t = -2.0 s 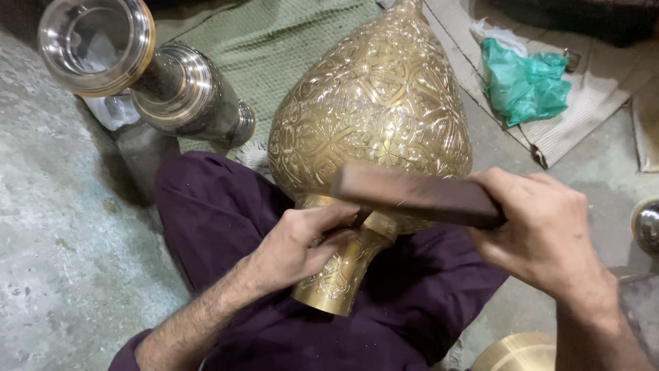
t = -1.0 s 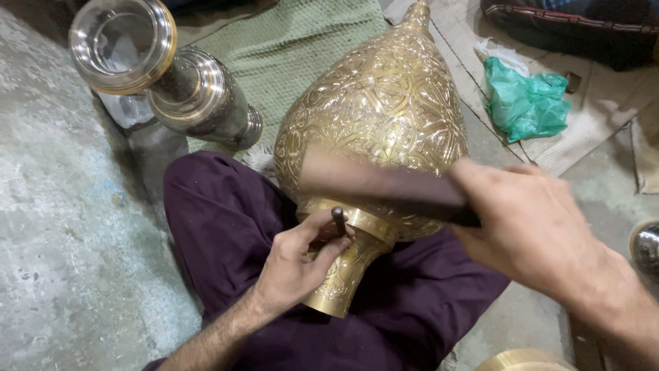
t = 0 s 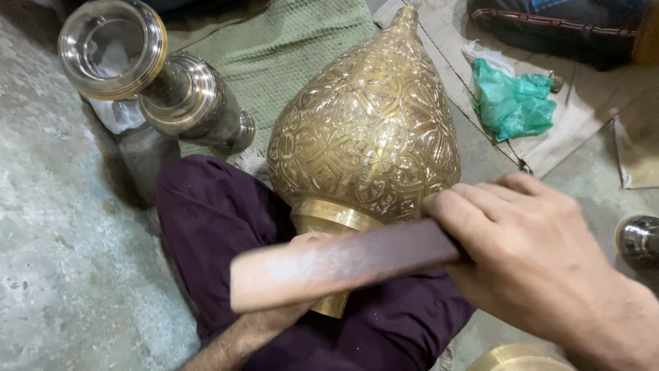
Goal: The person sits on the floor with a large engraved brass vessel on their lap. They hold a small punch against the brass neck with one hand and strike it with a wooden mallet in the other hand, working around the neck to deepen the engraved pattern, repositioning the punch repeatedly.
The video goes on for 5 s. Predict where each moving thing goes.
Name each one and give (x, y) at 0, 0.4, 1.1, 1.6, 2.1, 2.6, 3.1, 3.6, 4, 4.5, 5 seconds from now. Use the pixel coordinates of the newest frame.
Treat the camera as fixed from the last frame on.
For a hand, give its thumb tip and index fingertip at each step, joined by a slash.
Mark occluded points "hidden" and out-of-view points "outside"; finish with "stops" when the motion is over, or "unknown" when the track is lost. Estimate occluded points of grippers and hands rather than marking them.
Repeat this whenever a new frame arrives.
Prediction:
wooden mallet: (376, 258) (394, 246) (378, 269) (396, 228) (435, 187) (417, 208) (405, 200) (403, 196) (387, 198) (373, 256) (356, 282)
small metal punch: hidden hidden (329, 252) (337, 235) (345, 216) (354, 225) (356, 222) (353, 220) (335, 224) (322, 241) (307, 260)
left hand: (329, 266)/(339, 250) (330, 270)/(334, 257) (334, 278)/(344, 250) (344, 259)/(350, 240) (346, 237)/(351, 203) (348, 239)/(358, 213) (348, 239)/(359, 216) (345, 237)/(351, 210) (334, 239)/(336, 214) (328, 276)/(321, 243) (324, 283)/(315, 248)
right hand: (456, 235)/(441, 210) (469, 240)/(455, 200) (452, 238)/(439, 215) (464, 238)/(444, 206) (443, 228)/(460, 196) (463, 234)/(462, 203) (444, 216)/(446, 178) (449, 217)/(445, 186) (443, 213)/(443, 184) (423, 235)/(409, 204) (415, 254)/(402, 226)

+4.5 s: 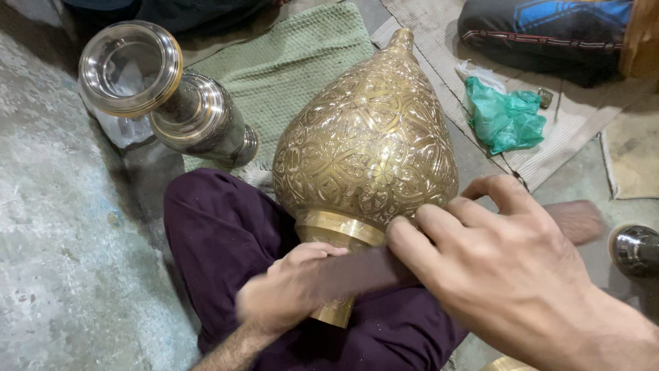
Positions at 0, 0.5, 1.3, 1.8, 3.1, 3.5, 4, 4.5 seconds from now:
wooden mallet: (381, 268) (366, 293) (405, 250) (417, 231) (380, 227) (385, 226) (396, 229) (408, 217)
small metal punch: (328, 254) (314, 273) hidden hidden hidden hidden hidden (368, 245)
left hand: (334, 288)/(328, 257) (331, 296)/(322, 261) (332, 272)/(339, 253) (338, 260)/(342, 238) (348, 260)/(357, 238) (350, 262)/(362, 241) (361, 259)/(371, 236) (364, 265)/(371, 248)
right hand: (428, 248)/(414, 219) (421, 266)/(408, 240) (461, 241)/(446, 216) (471, 224)/(455, 210) (444, 229)/(428, 209) (447, 237)/(440, 219) (446, 238)/(439, 208) (443, 245)/(441, 212)

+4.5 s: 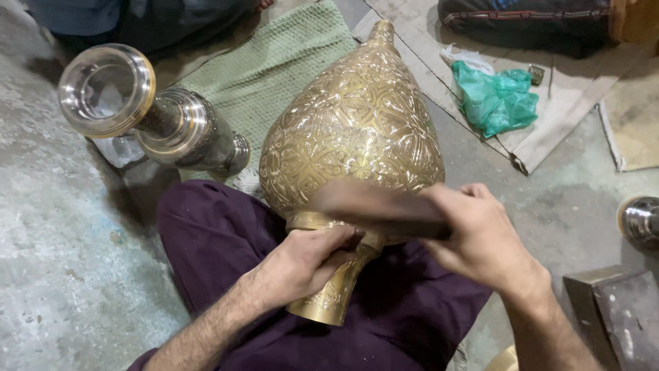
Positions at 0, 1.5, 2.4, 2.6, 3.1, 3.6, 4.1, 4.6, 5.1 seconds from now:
wooden mallet: (389, 209) (413, 224) (428, 320) (413, 319) (481, 326) (436, 263) (440, 262) (422, 242) (450, 219)
small metal punch: (353, 241) (357, 232) (381, 283) (376, 292) (378, 277) (365, 249) (363, 245) (347, 237) (340, 226)
left hand: (350, 261)/(356, 244) (344, 248)/(366, 221) (344, 259)/(379, 275) (346, 266)/(378, 286) (343, 258)/(378, 269) (325, 256)/(373, 245) (334, 253)/(370, 239) (331, 250)/(356, 230) (326, 244)/(349, 216)
right hand: (427, 234)/(420, 201) (429, 245)/(442, 216) (412, 297)/(430, 294) (404, 298)/(427, 299) (424, 295)/(438, 294) (430, 278)/(449, 268) (436, 272)/(451, 259) (447, 263)/(462, 235) (460, 252)/(457, 214)

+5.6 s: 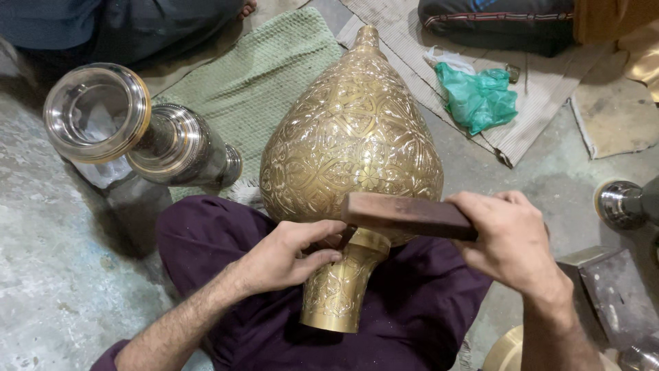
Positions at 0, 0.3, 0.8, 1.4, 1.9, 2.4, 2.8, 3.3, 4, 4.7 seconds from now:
wooden mallet: (414, 215) (445, 202) (425, 232) (440, 238) (427, 195) (380, 196) (374, 197) (397, 178) (448, 206) (413, 217)
small metal punch: (346, 236) (335, 231) (360, 241) (360, 245) (341, 235) (315, 237) (318, 243) (286, 228) (330, 233) (355, 238)
left hand: (335, 258)/(345, 226) (335, 255)/(340, 224) (350, 262)/(364, 230) (346, 263)/(367, 238) (336, 258)/(341, 226) (323, 256)/(318, 226) (323, 260)/(321, 237) (298, 248)/(293, 223) (333, 255)/(330, 222) (350, 259)/(356, 230)
right hand: (455, 241)/(450, 208) (442, 230)/(450, 200) (422, 261)/(435, 240) (451, 251)/(460, 224) (438, 231)/(448, 205) (431, 195)/(406, 180) (435, 191)/(407, 180) (430, 199)/(435, 168) (433, 245)/(442, 228) (428, 244)/(434, 218)

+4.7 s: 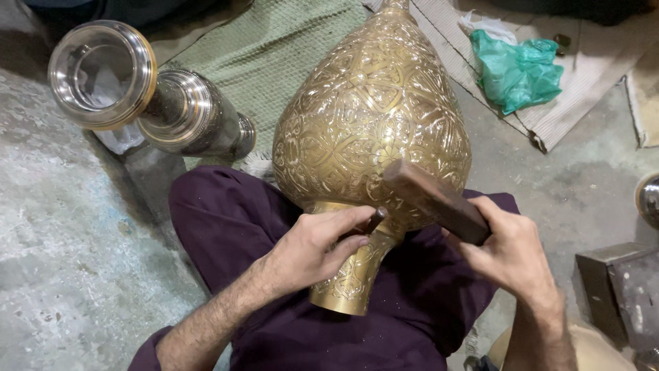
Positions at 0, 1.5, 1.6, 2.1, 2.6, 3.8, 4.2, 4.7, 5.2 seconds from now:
wooden mallet: (438, 202) (472, 189) (439, 205) (465, 206) (496, 206) (495, 192) (482, 222) (499, 226) (463, 266)
small metal punch: (374, 222) (384, 220) (382, 224) (392, 223) (403, 230) (398, 225) (402, 229) (410, 240) (406, 259)
left hand: (366, 243)/(375, 213) (371, 240)/(383, 209) (373, 241)/(384, 215) (375, 243)/(394, 214) (384, 249)/(405, 222) (383, 243)/(402, 217) (384, 247)/(405, 223) (384, 256)/(412, 236) (370, 261)/(406, 251)
right hand: (451, 231)/(461, 204) (474, 225)/(479, 195) (471, 223)/(478, 196) (485, 226)/(493, 202) (471, 234)/(490, 221) (466, 229)/(480, 211) (476, 240)/(483, 216) (463, 246)/(475, 233) (466, 263)/(479, 248)

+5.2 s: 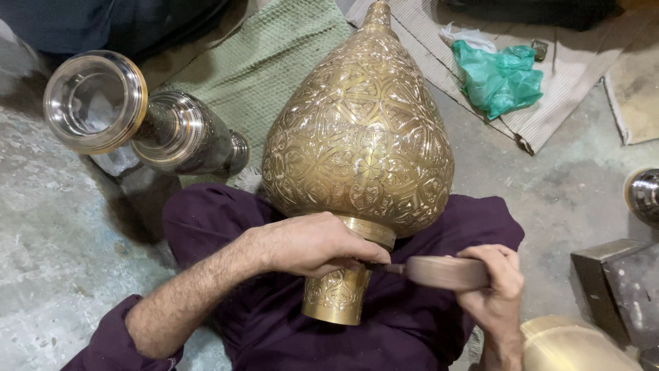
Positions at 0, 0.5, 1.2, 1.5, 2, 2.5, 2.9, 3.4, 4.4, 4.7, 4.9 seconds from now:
wooden mallet: (448, 272) (483, 290) (394, 199) (338, 215) (369, 186) (394, 195) (438, 200) (460, 230) (452, 180) (449, 154) (417, 203)
small metal punch: (386, 268) (392, 273) (298, 252) (304, 246) (315, 236) (336, 225) (364, 233) (383, 246) (353, 225) (358, 226) (358, 229)
left hand: (352, 271)/(386, 260) (343, 265)/(387, 266) (318, 259)/(303, 246) (321, 259)/(314, 246) (323, 249)/(318, 231) (338, 248)/(340, 226) (351, 251)/(367, 223) (356, 261)/(381, 242) (349, 248)/(352, 217) stops
right hand: (451, 269)/(461, 253) (443, 260)/(464, 253) (443, 204)/(426, 171) (366, 199)/(366, 180) (429, 172)/(415, 164) (443, 215)/(445, 184) (441, 234)/(456, 212) (443, 252)/(453, 239) (444, 221)/(459, 200) (447, 209)/(463, 185) (454, 218)/(457, 186)

